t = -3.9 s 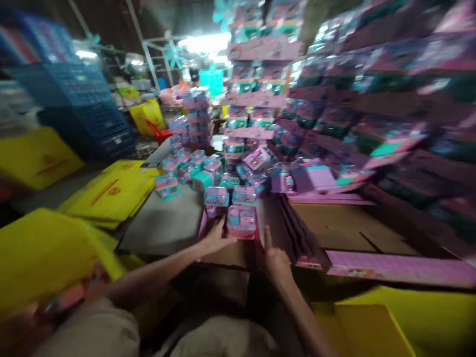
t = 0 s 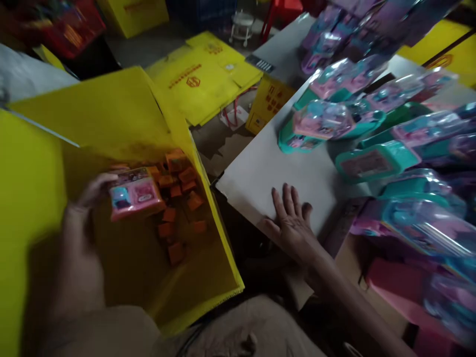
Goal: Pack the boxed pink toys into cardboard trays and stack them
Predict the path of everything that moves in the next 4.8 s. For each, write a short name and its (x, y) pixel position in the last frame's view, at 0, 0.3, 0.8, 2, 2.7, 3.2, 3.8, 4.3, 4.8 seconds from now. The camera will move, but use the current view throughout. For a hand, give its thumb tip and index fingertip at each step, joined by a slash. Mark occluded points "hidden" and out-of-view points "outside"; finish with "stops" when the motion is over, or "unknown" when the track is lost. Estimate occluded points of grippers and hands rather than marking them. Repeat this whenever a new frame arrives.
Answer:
pink toy house with clear lid: (136, 193) (201, 244) outside (444, 295) (459, 297) (446, 300) stops
teal toy house with clear lid: (377, 161) (377, 161) (377, 161) (377, 161) (377, 161) (377, 161) (377, 161) (388, 158) hidden
left hand: (128, 164)/(138, 168) (171, 188)/(207, 162) (411, 312)/(400, 236) (317, 243)/(315, 237) (391, 272)/(475, 271) (393, 277)/(460, 269) (439, 167)/(417, 153) (410, 165)/(396, 133) unknown
right hand: (265, 216)/(273, 189) (299, 233)/(273, 202) outside/(413, 276) (392, 267)/(402, 225) (421, 300)/(454, 269) (423, 304)/(465, 274) outside outside unknown

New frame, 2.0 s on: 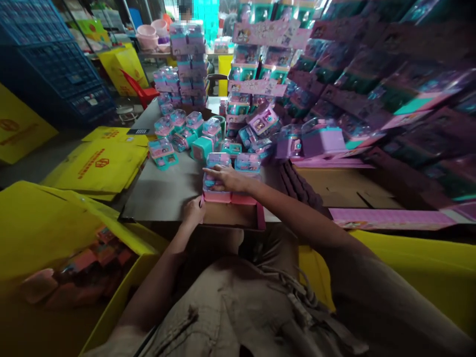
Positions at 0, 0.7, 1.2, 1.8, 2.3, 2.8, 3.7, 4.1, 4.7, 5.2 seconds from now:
pink toy house with clear lid: (216, 185) (226, 182) (222, 186) stops
teal toy house with clear lid: (202, 148) (202, 148) (202, 148) (202, 148) (202, 149) (226, 162) (254, 210) (246, 208) (250, 210) (252, 209)
left hand: (202, 205)/(203, 203) (223, 192)/(231, 170) (226, 193)/(232, 173) (194, 146)/(191, 145) (206, 147)/(195, 139) (210, 167)/(211, 152) (241, 225)/(230, 193) (243, 221)/(237, 206) (251, 222)/(237, 203) (245, 222)/(234, 209)
right hand: (210, 189)/(202, 171) (239, 194)/(233, 174) (237, 195)/(234, 173) (243, 145)/(240, 139) (232, 153)/(228, 148) (240, 180)/(240, 138) (271, 230)/(264, 190) (274, 206)/(271, 193) (266, 224)/(262, 209) (269, 223)/(261, 214)

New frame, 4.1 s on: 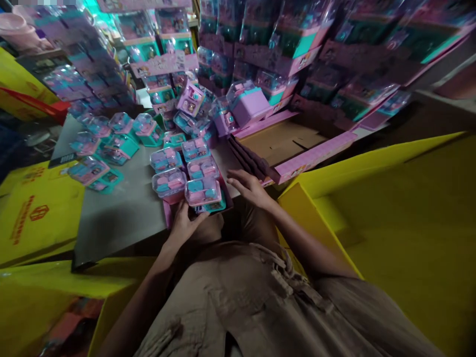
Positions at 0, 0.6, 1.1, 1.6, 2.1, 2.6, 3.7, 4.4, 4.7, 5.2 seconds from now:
teal toy house with clear lid: (95, 174) (95, 174) (95, 174) (88, 175) (103, 181) (166, 202) (178, 204) stops
left hand: (206, 209)/(197, 198) (215, 206)/(197, 194) (212, 208)/(198, 201) (112, 176)/(105, 175) (106, 176)/(79, 169) (154, 217)/(140, 188) (179, 208)/(180, 190) (176, 213)/(177, 192) (181, 210)/(182, 193) (183, 209)/(185, 192)
right hand: (226, 183)/(222, 172) (230, 201)/(224, 189) (233, 199)/(224, 194) (208, 196)/(194, 185) (225, 195)/(211, 182) (191, 200)/(174, 179) (197, 199)/(194, 180) (199, 200)/(193, 181) stops

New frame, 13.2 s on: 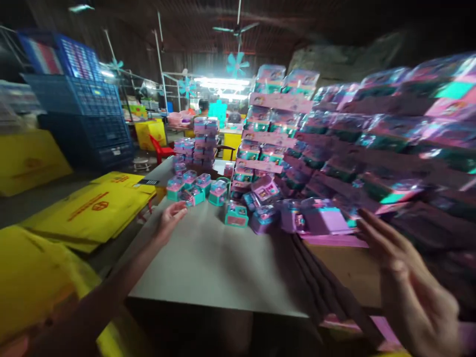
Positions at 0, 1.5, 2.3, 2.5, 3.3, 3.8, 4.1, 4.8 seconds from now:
pink cardboard tray: (357, 278) (402, 294) (297, 316) (245, 287) (230, 280) (234, 275) stops
teal toy house with clear lid: (193, 196) hidden (199, 218) stops
purple toy house with clear lid: (324, 218) (324, 218) (324, 218) (324, 218) (324, 218) (327, 212) (319, 238) (275, 266)
right hand: (388, 263)/(370, 226) (402, 319)/(391, 288) outside (291, 356)/(272, 338) (264, 261)/(263, 255) (316, 215)/(338, 200) (341, 246)/(313, 228) (287, 271)/(281, 253)

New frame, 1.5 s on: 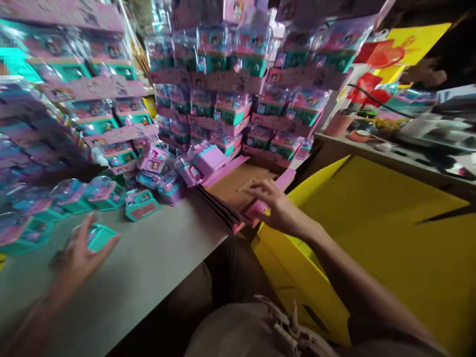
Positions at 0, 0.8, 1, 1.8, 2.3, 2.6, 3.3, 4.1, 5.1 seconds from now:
pink cardboard tray: (249, 190) (189, 275) (158, 279) (158, 273) (159, 267) stops
purple toy house with clear lid: (207, 158) (207, 158) (207, 158) (207, 158) (203, 156) (179, 196) (152, 254) (158, 220) (116, 241)
right hand: (252, 207)/(243, 191) (247, 339)/(238, 350) (211, 288)/(197, 290) (180, 231)/(180, 225) (198, 164)/(210, 140) (200, 189)/(188, 182) (178, 238)/(179, 220) (182, 231)/(182, 223) (194, 177)/(203, 146)

